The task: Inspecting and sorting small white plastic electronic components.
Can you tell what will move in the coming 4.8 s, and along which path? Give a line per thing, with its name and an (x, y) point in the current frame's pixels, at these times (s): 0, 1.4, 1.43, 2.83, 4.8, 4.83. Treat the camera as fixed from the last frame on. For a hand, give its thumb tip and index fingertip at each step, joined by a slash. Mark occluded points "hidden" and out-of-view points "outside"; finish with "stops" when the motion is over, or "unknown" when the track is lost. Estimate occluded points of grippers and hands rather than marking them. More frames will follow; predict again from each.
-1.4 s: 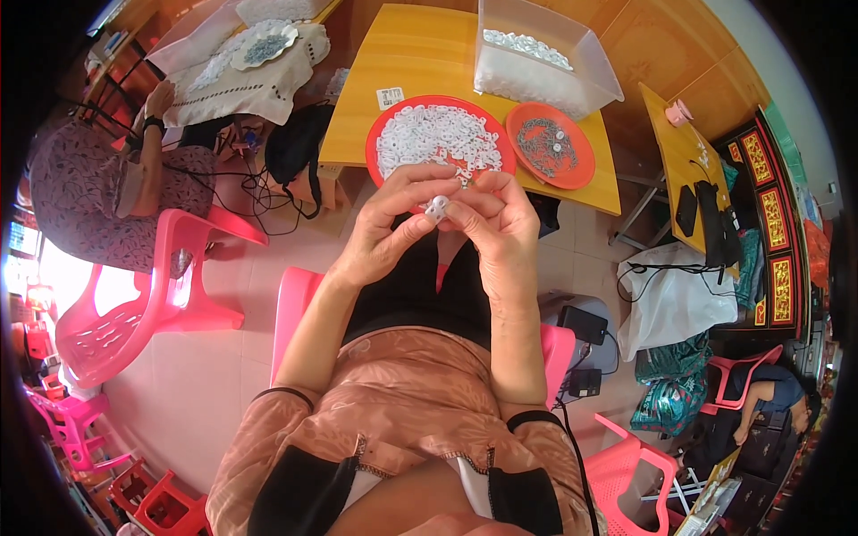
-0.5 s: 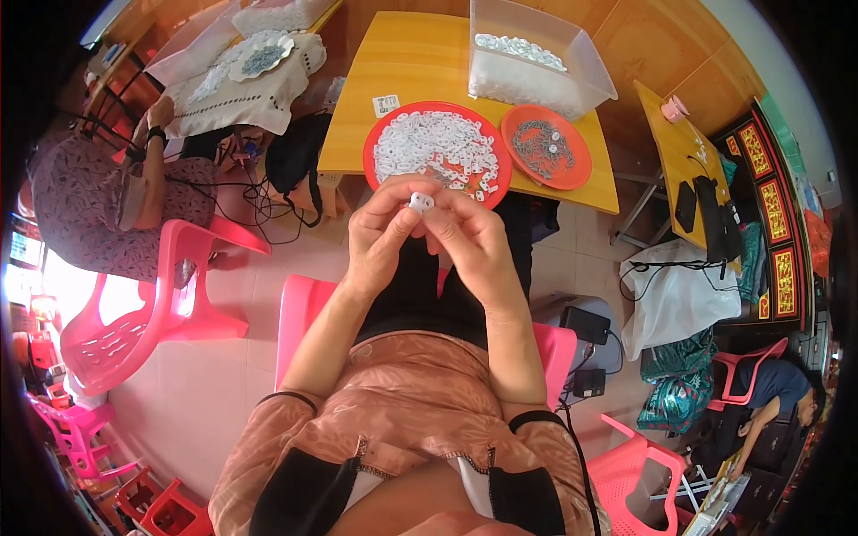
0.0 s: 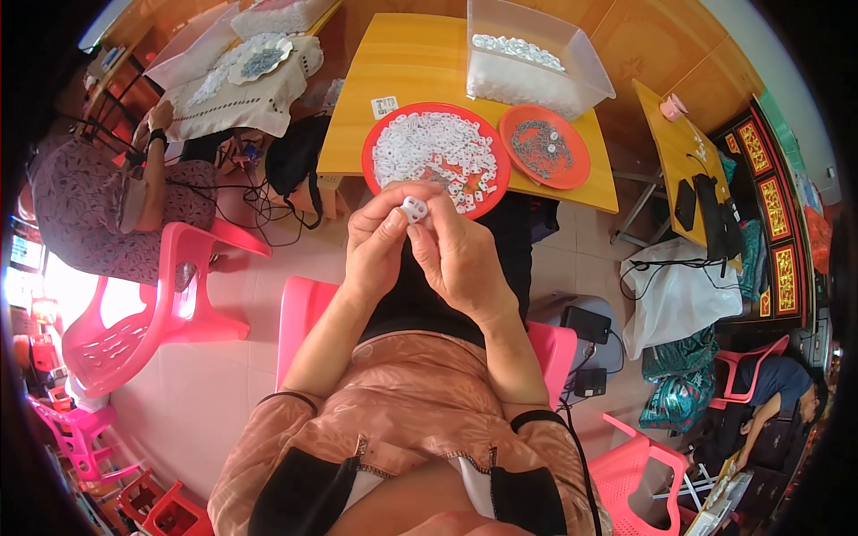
left hand: (404, 214)/(431, 194) (409, 208)/(441, 194) (409, 207)/(442, 192) (384, 175)/(401, 164) (378, 171)/(389, 169) (379, 172)/(391, 171)
right hand: (413, 227)/(424, 212) (417, 225)/(431, 216) (419, 224)/(431, 216) (508, 75)/(491, 68) (482, 170)/(488, 167) (477, 171)/(483, 169)

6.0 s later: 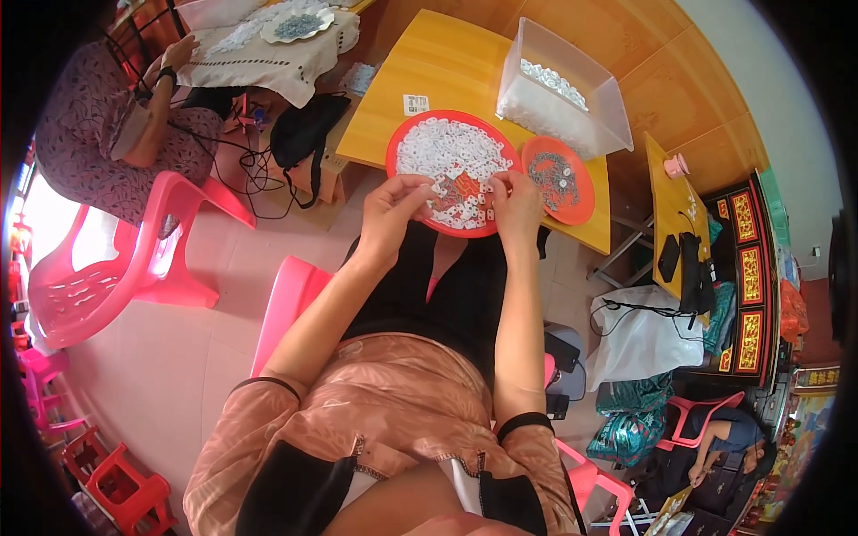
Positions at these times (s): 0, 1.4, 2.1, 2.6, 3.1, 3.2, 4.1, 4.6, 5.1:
small white plastic insert: (436, 189) (463, 211) (462, 213) (462, 212) (462, 212) (463, 212) (404, 163) (397, 159) (393, 157)
tiny metal part: (492, 181) (471, 212) (469, 218) (467, 218) (465, 215) (466, 214) hidden hidden hidden
left hand: (430, 191)/(434, 184) (457, 214)/(464, 199) (456, 217)/(465, 201) (456, 217)/(463, 201) (456, 218)/(463, 202) (457, 217)/(463, 201) (398, 166)/(404, 153) (393, 162)/(399, 149) (389, 158)/(395, 147)
right hand: (493, 183)/(496, 182) (482, 219)/(488, 200) (480, 224)/(490, 203) (482, 220)/(496, 206) (479, 221)/(501, 225) (479, 220)/(499, 223) (465, 174)/(461, 167) (430, 168)/(429, 165) (463, 155)/(457, 152)

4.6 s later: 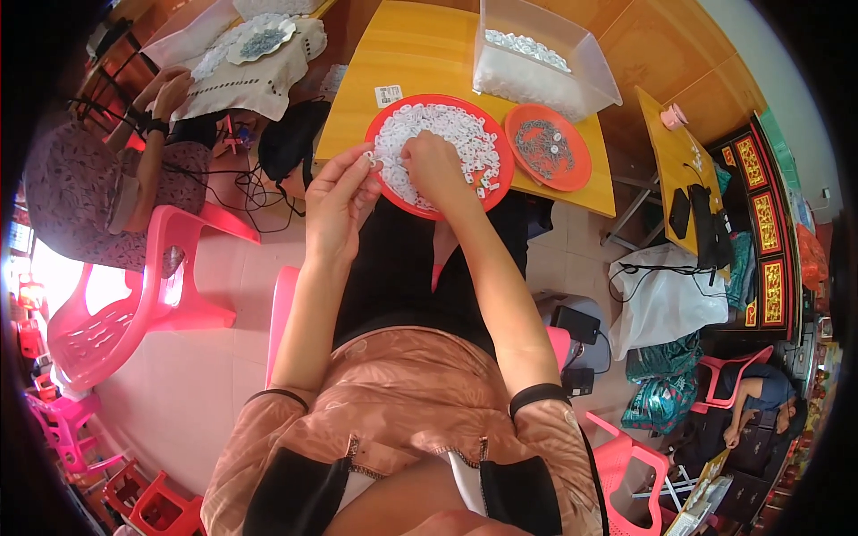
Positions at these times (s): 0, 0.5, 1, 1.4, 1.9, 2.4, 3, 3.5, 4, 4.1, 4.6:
small white plastic insert: (370, 157) (366, 156) (375, 158) (406, 171) (414, 178) (420, 181) (420, 180) (422, 183) (428, 186) (428, 186) (419, 206)
left hand: (366, 161)/(371, 147) (361, 157)/(367, 145) (371, 162)/(376, 148) (397, 177)/(407, 161) (405, 183)/(417, 169) (412, 186)/(418, 173) (413, 188)/(416, 173) (415, 189)/(418, 176) (421, 193)/(419, 179) (424, 193)/(421, 178) (425, 212)/(442, 189)
right hand: (414, 157)/(412, 155) (443, 139)/(438, 137) (429, 161)/(433, 155) (440, 187)/(426, 173) (436, 189)/(431, 168) (449, 186)/(448, 170) (446, 187)/(449, 169) (452, 185)/(447, 171) (446, 190)/(445, 176) (448, 191)/(447, 176) (445, 205)/(473, 205)

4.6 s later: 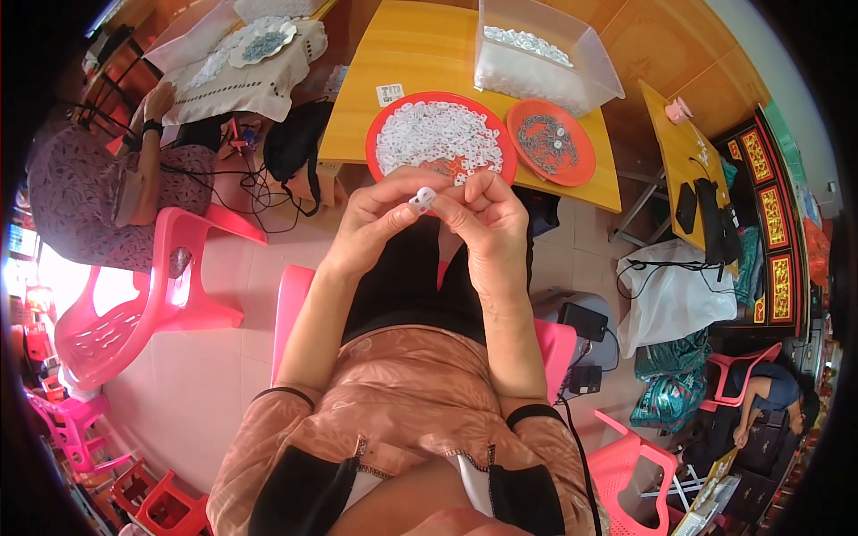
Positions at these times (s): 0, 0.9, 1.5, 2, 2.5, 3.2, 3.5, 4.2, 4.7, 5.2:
left hand: (424, 209)/(441, 185) (417, 202)/(442, 177) (406, 197)/(432, 174) (409, 205)/(438, 184) (419, 212)/(451, 197) (412, 209)/(449, 195) (407, 205)/(442, 194) (423, 201)/(446, 181) (499, 48)/(499, 55) outside
right hand: (445, 200)/(472, 200) (448, 193)/(432, 207) (419, 213)/(430, 192) (417, 216)/(433, 203) (427, 221)/(439, 211) (420, 226)/(436, 211) (416, 221)/(438, 218) (445, 203)/(434, 212) (492, 198)/(470, 207) (478, 195)/(465, 208)

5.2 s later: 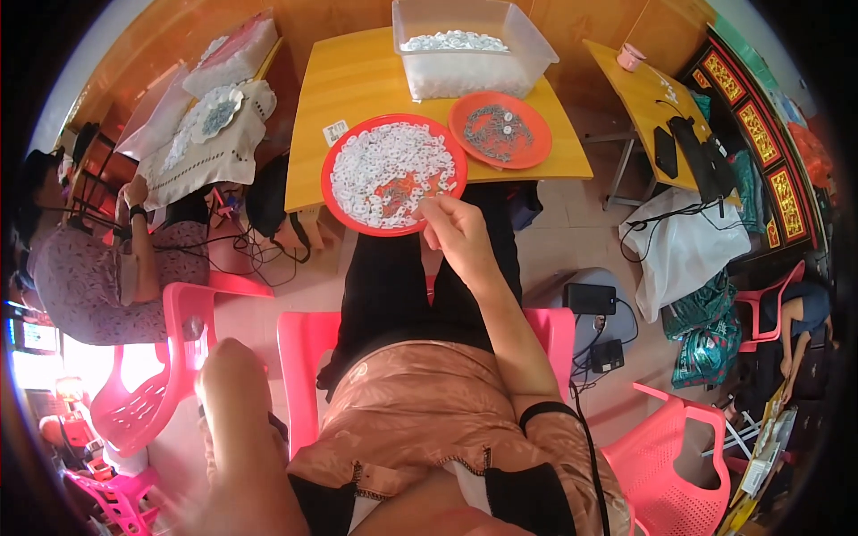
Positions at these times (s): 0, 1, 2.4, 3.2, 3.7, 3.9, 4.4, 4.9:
left hand: outside (270, 517)/(240, 520) (325, 256)/(327, 256) (400, 189)/(393, 189) (402, 223)/(402, 227) (408, 224)/(409, 228) (407, 229)/(408, 231) (424, 254)/(428, 257)
right hand: (432, 206)/(425, 221) (370, 197)/(368, 185) (423, 184)/(422, 180) (436, 204)/(441, 201) outside/(590, 510) outside/(593, 519) outside (414, 334)/(404, 306)

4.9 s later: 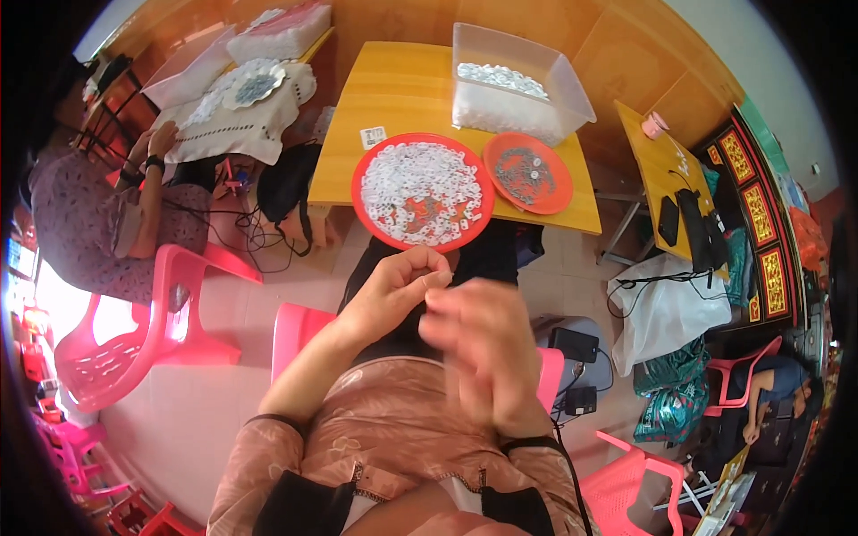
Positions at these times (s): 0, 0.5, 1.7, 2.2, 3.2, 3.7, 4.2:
tiny metal part: hidden (403, 275) (450, 248) (446, 248) (426, 250) (429, 249) (445, 241)
left hand: (450, 275)/(451, 278) (400, 269)/(410, 283) (417, 215)/(424, 208) (419, 210)/(420, 204) (403, 226)/(403, 223) (405, 229)/(404, 228) (423, 239)/(427, 224)
right hand: (450, 351)/(447, 323) (418, 277)/(412, 267) (456, 252)/(461, 246) (452, 252)/(455, 249) (435, 256)/(435, 247) (435, 257)/(435, 248) (454, 245)/(451, 238)

